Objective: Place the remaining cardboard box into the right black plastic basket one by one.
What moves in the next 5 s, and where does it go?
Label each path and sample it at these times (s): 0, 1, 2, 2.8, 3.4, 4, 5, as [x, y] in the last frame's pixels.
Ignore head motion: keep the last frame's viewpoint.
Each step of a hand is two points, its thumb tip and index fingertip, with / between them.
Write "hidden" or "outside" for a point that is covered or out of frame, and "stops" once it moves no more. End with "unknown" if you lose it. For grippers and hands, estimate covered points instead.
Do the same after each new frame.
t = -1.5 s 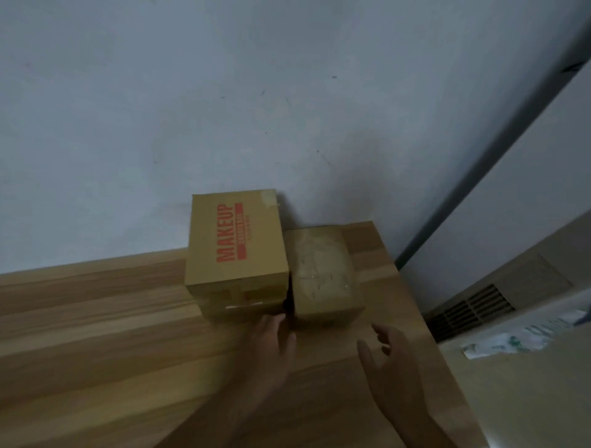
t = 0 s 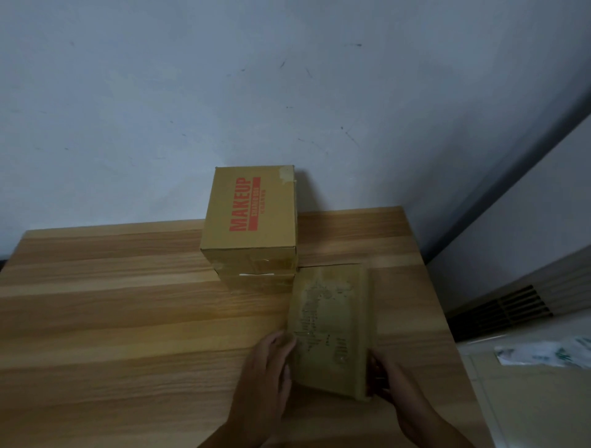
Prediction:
worn brown cardboard box: [331, 331] [315, 336] [290, 380] outside outside outside outside
left hand: [294, 368]/[296, 339] [290, 370]/[274, 344] [259, 419]/[250, 391] outside outside outside outside
right hand: [372, 354]/[362, 363] [345, 368]/[342, 359] [327, 410]/[332, 388] outside outside outside outside

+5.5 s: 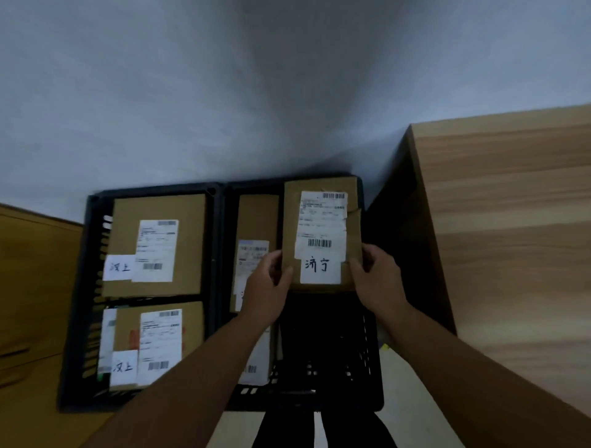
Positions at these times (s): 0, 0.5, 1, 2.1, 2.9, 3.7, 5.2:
left hand: [289, 268]/[284, 252] [296, 276]/[283, 250] [281, 310]/[284, 285] outside outside outside outside
right hand: [350, 256]/[351, 246] [336, 259]/[336, 240] [351, 305]/[353, 273] unknown

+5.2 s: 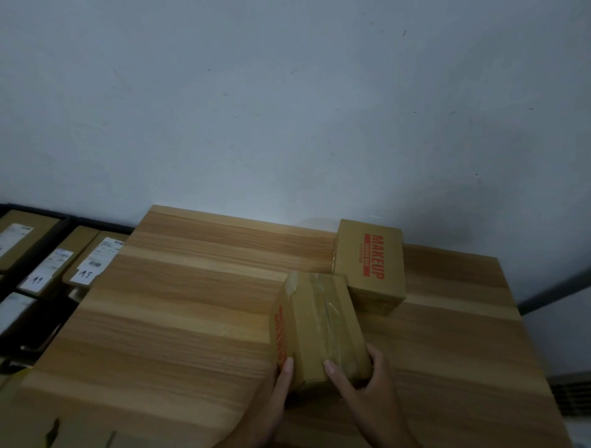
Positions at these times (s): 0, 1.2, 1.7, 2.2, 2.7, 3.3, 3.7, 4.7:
MAKEUP-printed cardboard box: [319, 333] [207, 360] outside outside outside outside [5, 285] [33, 300]
left hand: [294, 358]/[290, 357] [178, 411]/[144, 383] outside outside outside outside outside/[5, 292] [17, 332]/[23, 310]
right hand: [322, 372]/[356, 345] [245, 391]/[252, 366] outside/[74, 413] outside outside outside [21, 314]/[45, 315] [46, 329]/[65, 332]

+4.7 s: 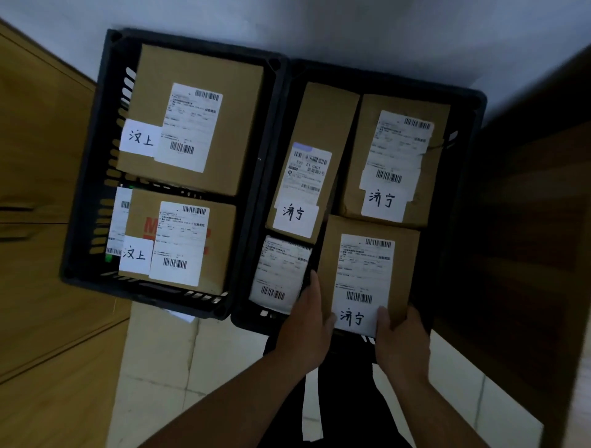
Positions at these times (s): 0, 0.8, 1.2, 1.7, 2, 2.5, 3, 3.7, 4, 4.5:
left hand: [338, 312]/[310, 268] [343, 295]/[329, 273] [370, 329]/[364, 293] outside unknown
right hand: [384, 308]/[401, 306] [366, 296]/[372, 302] [416, 348]/[432, 331] outside unknown

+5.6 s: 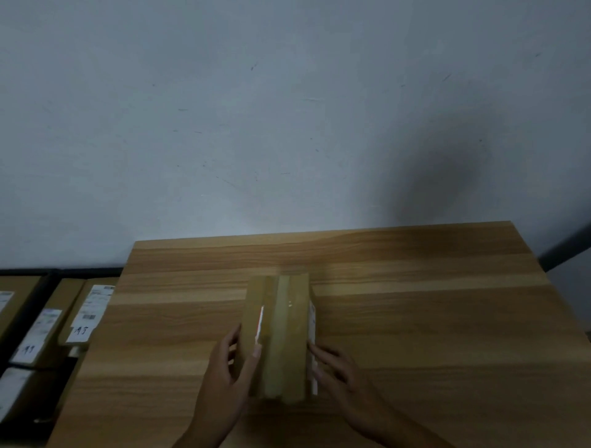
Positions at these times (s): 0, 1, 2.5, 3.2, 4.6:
MAKEUP-printed cardboard box: [279, 336] [226, 342] outside [37, 383] [65, 385]
left hand: [259, 350]/[243, 325] [153, 409]/[153, 370] outside outside outside
right hand: [314, 370]/[308, 344] [234, 401]/[240, 380] outside outside/[24, 397] [36, 418]/[61, 402]

